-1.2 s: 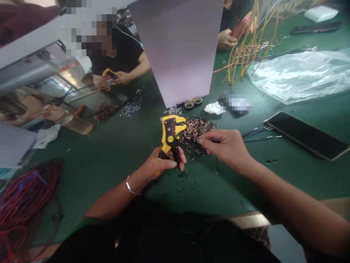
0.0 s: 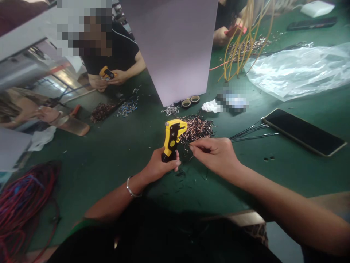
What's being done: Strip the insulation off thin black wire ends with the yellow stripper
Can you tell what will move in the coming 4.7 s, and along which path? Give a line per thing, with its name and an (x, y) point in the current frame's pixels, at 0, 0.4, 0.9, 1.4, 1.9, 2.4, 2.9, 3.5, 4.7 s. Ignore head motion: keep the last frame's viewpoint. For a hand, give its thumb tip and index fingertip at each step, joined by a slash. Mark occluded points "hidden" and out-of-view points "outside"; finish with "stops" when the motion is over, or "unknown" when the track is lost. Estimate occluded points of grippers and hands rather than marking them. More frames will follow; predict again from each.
thin black wire: (207, 167) (206, 167) (207, 151) stops
left hand: (183, 162)/(178, 158) (182, 161)/(173, 161) (175, 168)/(177, 160) (175, 173)/(180, 163) (178, 173)/(179, 165) (179, 173)/(177, 166) (180, 171)/(176, 168) (177, 169)/(176, 165) (173, 173)/(182, 164)
right hand: (195, 146)/(189, 153) (193, 147)/(188, 153) (198, 135)/(195, 138) (196, 136)/(195, 138) (196, 137)/(194, 139) stops

